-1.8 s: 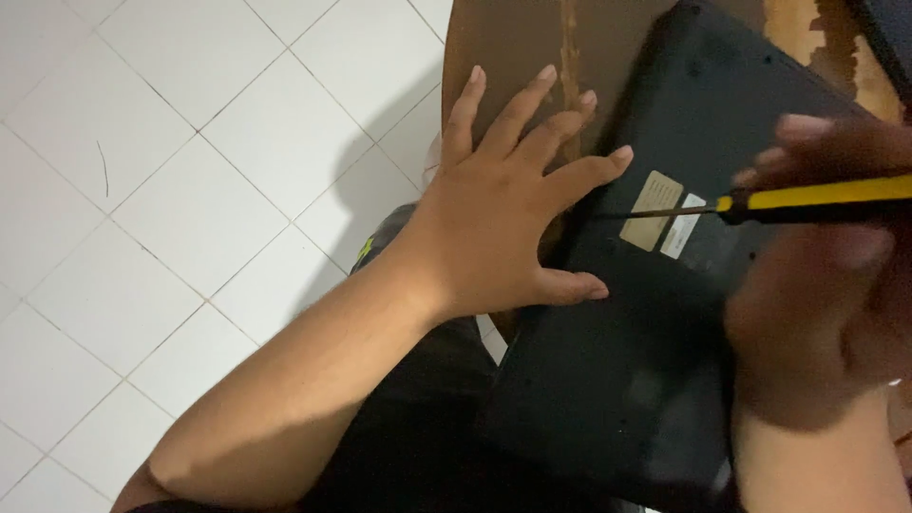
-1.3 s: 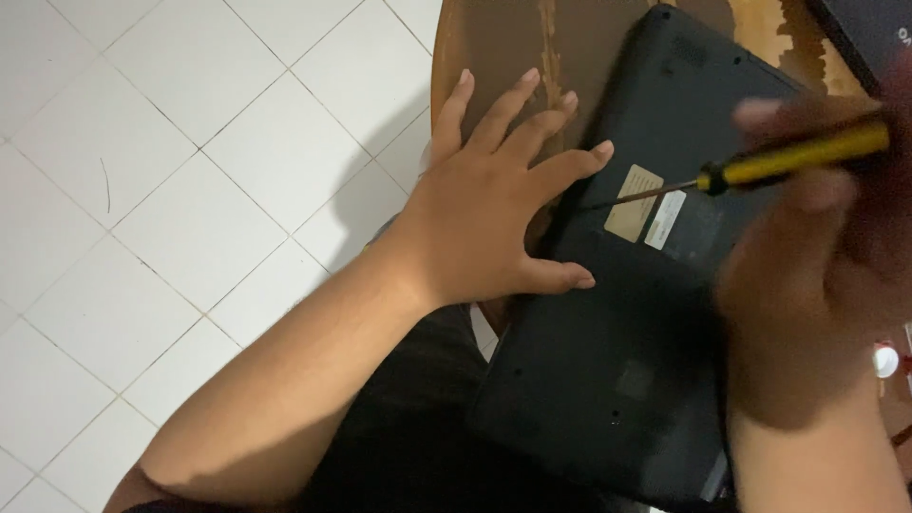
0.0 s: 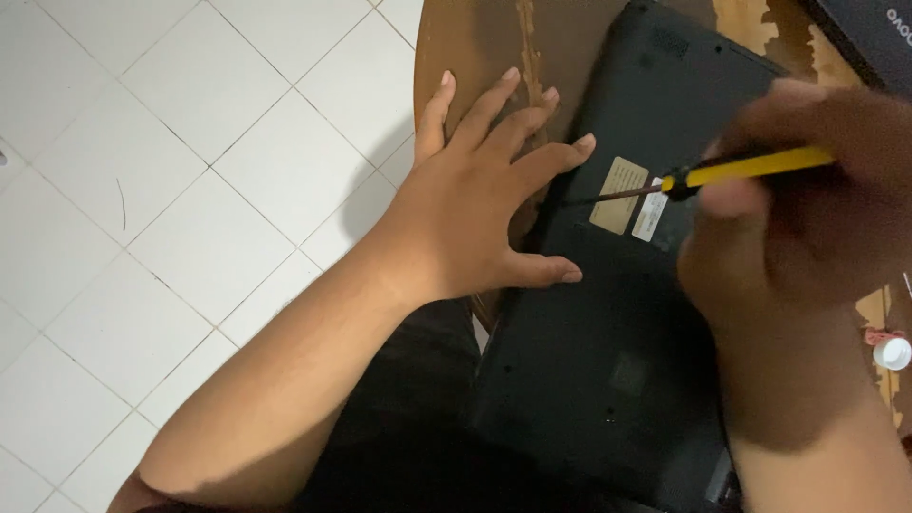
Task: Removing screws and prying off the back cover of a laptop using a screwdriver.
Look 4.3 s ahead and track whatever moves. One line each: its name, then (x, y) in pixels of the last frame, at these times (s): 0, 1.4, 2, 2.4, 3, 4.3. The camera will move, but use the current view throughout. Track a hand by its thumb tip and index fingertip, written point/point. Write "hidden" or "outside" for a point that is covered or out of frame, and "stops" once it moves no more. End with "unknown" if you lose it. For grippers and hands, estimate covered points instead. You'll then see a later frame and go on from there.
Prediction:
black laptop with stickers on its underside: (658, 259) (655, 285) (659, 284) (669, 304) (689, 329) (692, 316)
yellow and black screwdriver: (684, 182) outside outside outside outside hidden
left hand: (579, 273)/(590, 144) (577, 282)/(568, 143) (658, 170)/(561, 99) (680, 133)/(575, 106) (726, 106)/(567, 107) outside/(681, 26)
right hand: (701, 199)/(732, 139) outside (696, 504)/(766, 441) (692, 508)/(766, 437) (690, 511)/(748, 435) (679, 497)/(744, 425)

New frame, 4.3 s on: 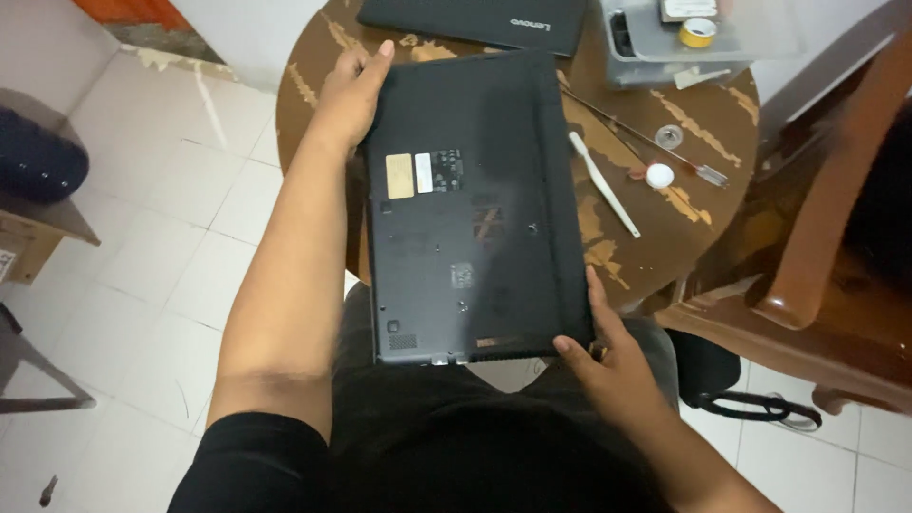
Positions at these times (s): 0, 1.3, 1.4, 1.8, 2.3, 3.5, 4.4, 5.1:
black laptop with stickers on its underside: (476, 208) (445, 193) (446, 195) (473, 188) (474, 195) (410, 208) (405, 214) (453, 243)
left hand: (386, 46)/(363, 83) (258, 100)/(249, 50) (255, 104)/(238, 50) (236, 123)/(212, 40) (244, 120)/(219, 45) (235, 135)/(193, 57) (227, 141)/(193, 57) (280, 121)/(267, 68)
right hand: (559, 336)/(592, 270) (552, 358)/(597, 288) (556, 358)/(601, 288) (562, 351)/(614, 287) (557, 356)/(614, 289) (524, 365)/(556, 298) (516, 371)/(551, 300) (534, 372)/(568, 299)

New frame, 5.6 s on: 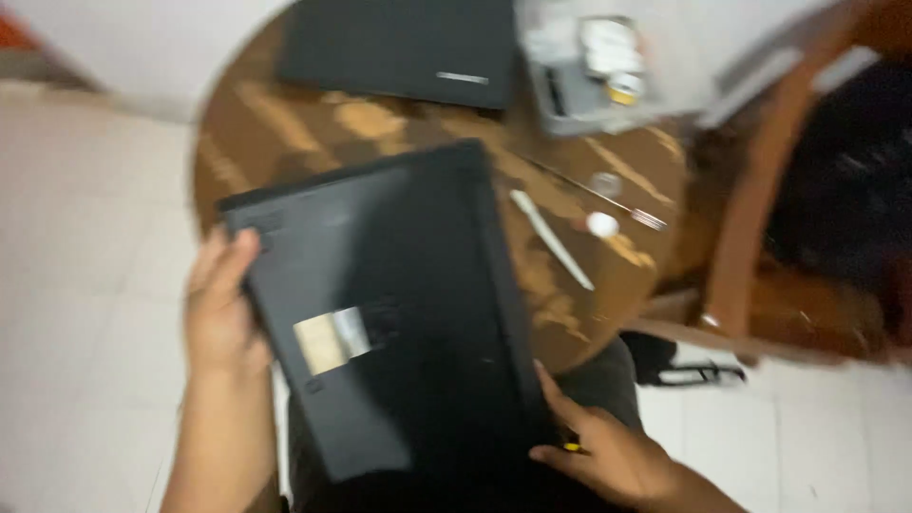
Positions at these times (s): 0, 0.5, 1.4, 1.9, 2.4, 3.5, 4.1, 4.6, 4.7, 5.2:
yellow and black screwdriver: (570, 446) (707, 386) (690, 197) (682, 196) (692, 198) (688, 217) (659, 203) (577, 188) (547, 176) (379, 143)
small black screw: hidden hidden hidden hidden hidden hidden (571, 189) (493, 196) (464, 194) (312, 196)
left hand: (254, 238)/(256, 206) (276, 232)/(288, 209) (285, 236)/(299, 207) (284, 235)/(299, 204) (285, 232)/(296, 204) (299, 224)/(300, 204) (347, 240)/(293, 206) (358, 245)/(298, 231) (358, 243)/(301, 224) (348, 244)/(296, 195)
right hand: (532, 450)/(537, 360) (676, 386)/(649, 361) (694, 184)/(697, 191) (689, 184)/(689, 190) (712, 184)/(712, 192) (718, 216)/(715, 214) (720, 193)/(688, 197) (629, 166)/(605, 176) (596, 147)/(575, 159) (397, 98)/(385, 120)

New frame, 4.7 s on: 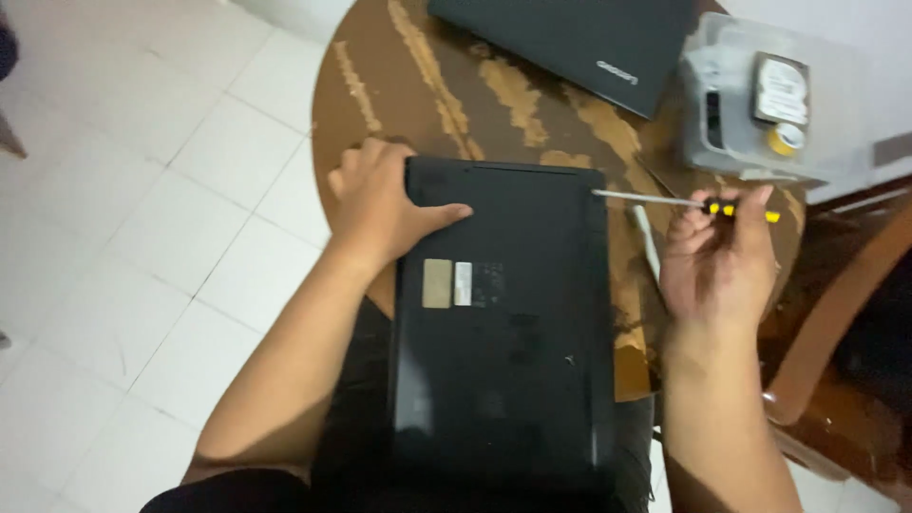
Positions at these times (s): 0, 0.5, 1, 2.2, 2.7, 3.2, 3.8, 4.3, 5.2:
yellow and black screwdriver: (691, 204) (528, 112) (526, 124) (524, 126) (525, 123) (530, 132) (535, 131) (535, 132) (518, 52)
small black screw: (591, 192) (437, 143) (443, 163) (432, 161) (427, 152) (438, 169) (442, 170) (443, 174) hidden
left hand: (473, 205)/(417, 167) (464, 203)/(425, 135) (437, 173)/(437, 154) (421, 163)/(419, 159) (420, 159)/(416, 157) (435, 166)/(433, 169) (438, 172)/(436, 170) (440, 174)/(438, 174) (371, 127)/(377, 136)
right hand: (763, 193)/(730, 197) (568, 73)/(545, 91) (566, 81)/(546, 105) (563, 85)/(541, 108) (563, 90)/(543, 104) (558, 96)/(556, 107) (565, 95)/(560, 106) (560, 98)/(559, 106) (541, 1)/(533, 22)

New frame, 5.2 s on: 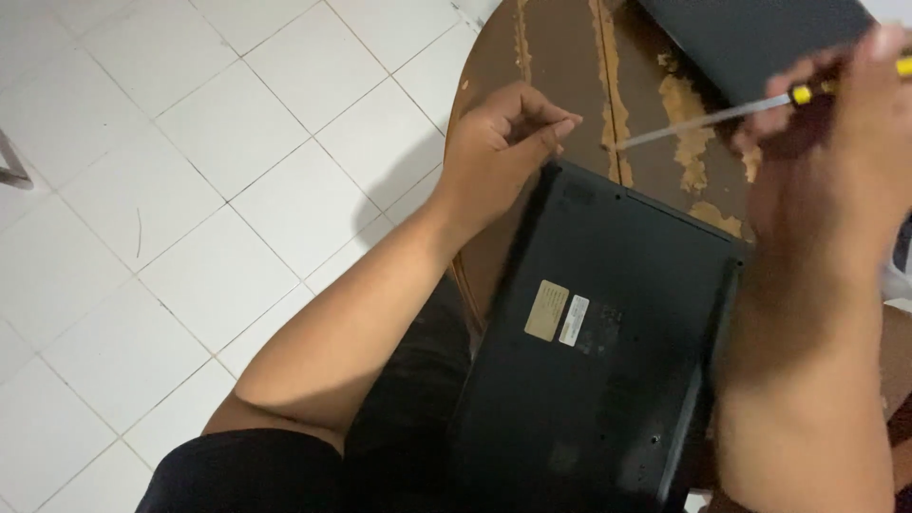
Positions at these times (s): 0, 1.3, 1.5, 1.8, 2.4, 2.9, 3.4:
yellow and black screwdriver: (784, 100) (702, 98) (705, 97) (707, 93) (704, 93) (706, 86) (704, 84)
small black screw: hidden (571, 142) (577, 139) (580, 127) (575, 127) (570, 112) (562, 102)
left hand: (563, 124)/(562, 136) (521, 123)/(562, 118) (571, 136)/(586, 115) (578, 131)/(581, 124) (574, 132)/(575, 123) (568, 122)/(567, 109) (552, 106)/(552, 100)
right hand: (878, 54)/(815, 68) (738, 75)/(713, 81) (736, 75)/(721, 84) (740, 71)/(728, 82) (739, 75)/(714, 83) (742, 68)/(720, 80) (748, 59)/(719, 72)

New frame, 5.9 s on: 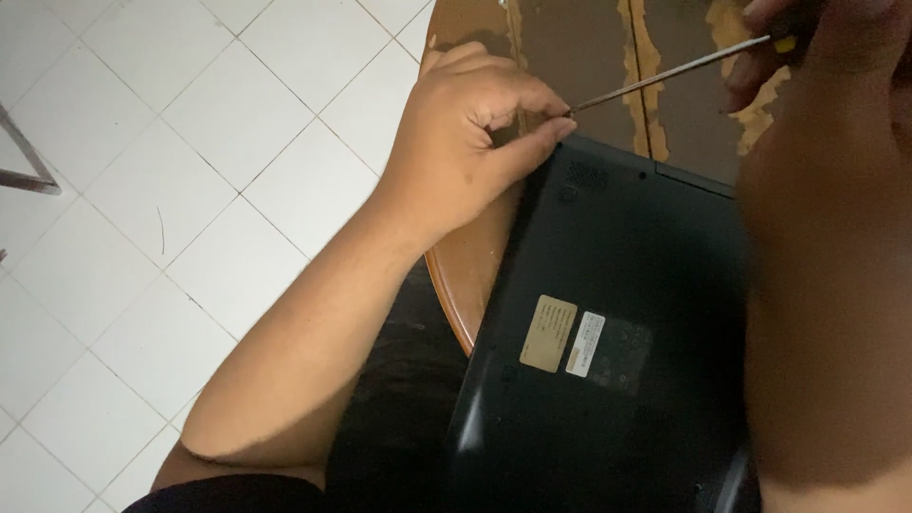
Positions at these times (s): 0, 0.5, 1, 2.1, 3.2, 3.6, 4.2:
yellow and black screwdriver: hidden hidden (721, 68) (685, 79) (652, 75) (660, 83) (644, 70)
small black screw: (569, 113) (566, 126) (564, 139) hidden hidden hidden hidden
left hand: (574, 123)/(562, 123) (585, 132)/(572, 113) (583, 185)/(573, 139) (584, 189)/(571, 140) (563, 137)/(598, 137) (589, 142)/(584, 157) (568, 127)/(591, 141)

